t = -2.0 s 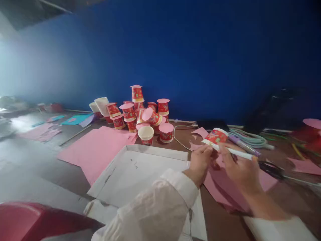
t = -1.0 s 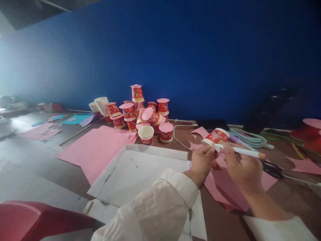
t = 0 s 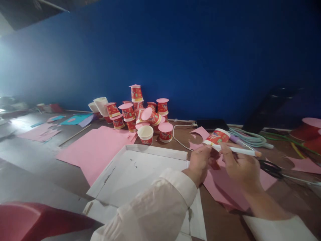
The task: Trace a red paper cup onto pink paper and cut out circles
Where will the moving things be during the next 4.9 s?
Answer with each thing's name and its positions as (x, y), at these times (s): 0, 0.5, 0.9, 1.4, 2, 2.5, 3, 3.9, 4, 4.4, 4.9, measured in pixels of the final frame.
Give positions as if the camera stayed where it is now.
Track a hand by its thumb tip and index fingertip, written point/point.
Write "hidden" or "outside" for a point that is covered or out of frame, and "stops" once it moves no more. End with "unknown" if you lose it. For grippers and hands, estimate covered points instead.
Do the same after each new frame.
white marker with orange end: (237, 150) (242, 150) (242, 150) (241, 150) (244, 151) (239, 149) (239, 150) (241, 151) (239, 150) (239, 150) (236, 150)
left hand: (216, 144)/(214, 148) (213, 147)/(214, 156) (214, 146)/(216, 154) (214, 146)/(215, 154) (215, 145)/(214, 146) (216, 144)/(215, 149) (216, 144)/(214, 149) (215, 143)/(215, 145) (216, 143)/(215, 146) stops
right hand: (223, 145)/(218, 147) (227, 143)/(223, 145) (227, 143)/(222, 145) (227, 143)/(222, 145) (229, 143)/(225, 142) (225, 144)/(222, 143) (224, 145)/(221, 144) (227, 144)/(222, 143) (226, 144)/(221, 143) (226, 144)/(221, 144) (223, 146)/(219, 145)

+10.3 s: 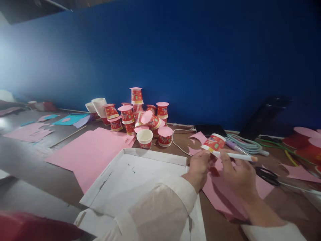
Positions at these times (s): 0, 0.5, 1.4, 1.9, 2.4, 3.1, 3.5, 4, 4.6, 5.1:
white marker with orange end: (235, 156) (242, 157) (238, 155) (241, 156) (242, 156) (241, 157) (240, 157) (243, 159) stops
right hand: (223, 152)/(218, 151) (227, 152)/(222, 149) (225, 152)/(221, 149) (224, 150)/(225, 153) (224, 150)/(227, 149) (224, 150)/(225, 150) (224, 151)/(225, 150) (227, 150)/(224, 150) (225, 151)/(225, 152) (224, 152)/(223, 154)

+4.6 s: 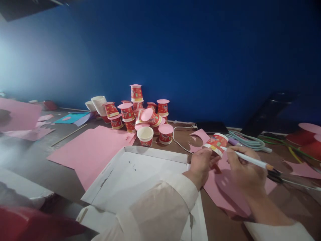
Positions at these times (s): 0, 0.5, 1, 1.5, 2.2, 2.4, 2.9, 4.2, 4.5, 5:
white marker with orange end: (247, 158) (244, 157) (243, 156) (243, 154) (242, 155) (238, 156) (238, 154) (252, 155) (246, 154) (242, 154)

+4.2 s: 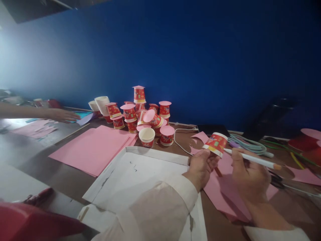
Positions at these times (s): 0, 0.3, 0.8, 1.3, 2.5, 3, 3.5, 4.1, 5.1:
white marker with orange end: (252, 159) (247, 158) (243, 157) (241, 157) (245, 158) (239, 158) (242, 158) (242, 158) (253, 159)
right hand: (234, 150)/(230, 150) (230, 151)/(228, 151) (228, 152)/(224, 151) (227, 152)/(224, 151) (229, 152)/(226, 150) (224, 152)/(222, 151) (225, 152)/(224, 151) (224, 152)/(223, 151) (237, 149)/(234, 146)

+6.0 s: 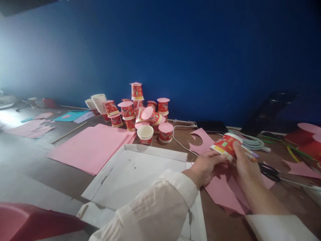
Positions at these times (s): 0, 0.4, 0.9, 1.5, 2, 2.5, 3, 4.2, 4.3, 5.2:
red patterned paper cup: (227, 145) (218, 141) (215, 141) (215, 141) (218, 142) (218, 142) (215, 140) (214, 142) stops
white marker with orange end: (253, 154) (254, 155) (240, 152) (240, 152) (240, 152) (241, 152) (245, 152) (238, 152) (241, 153) (238, 152)
left hand: (228, 153)/(226, 155) (215, 150)/(217, 149) (218, 150)/(217, 150) (221, 149)/(218, 154) (218, 157)/(221, 161) (218, 157)/(221, 160) (218, 150)/(217, 153) (218, 151)/(218, 157) stops

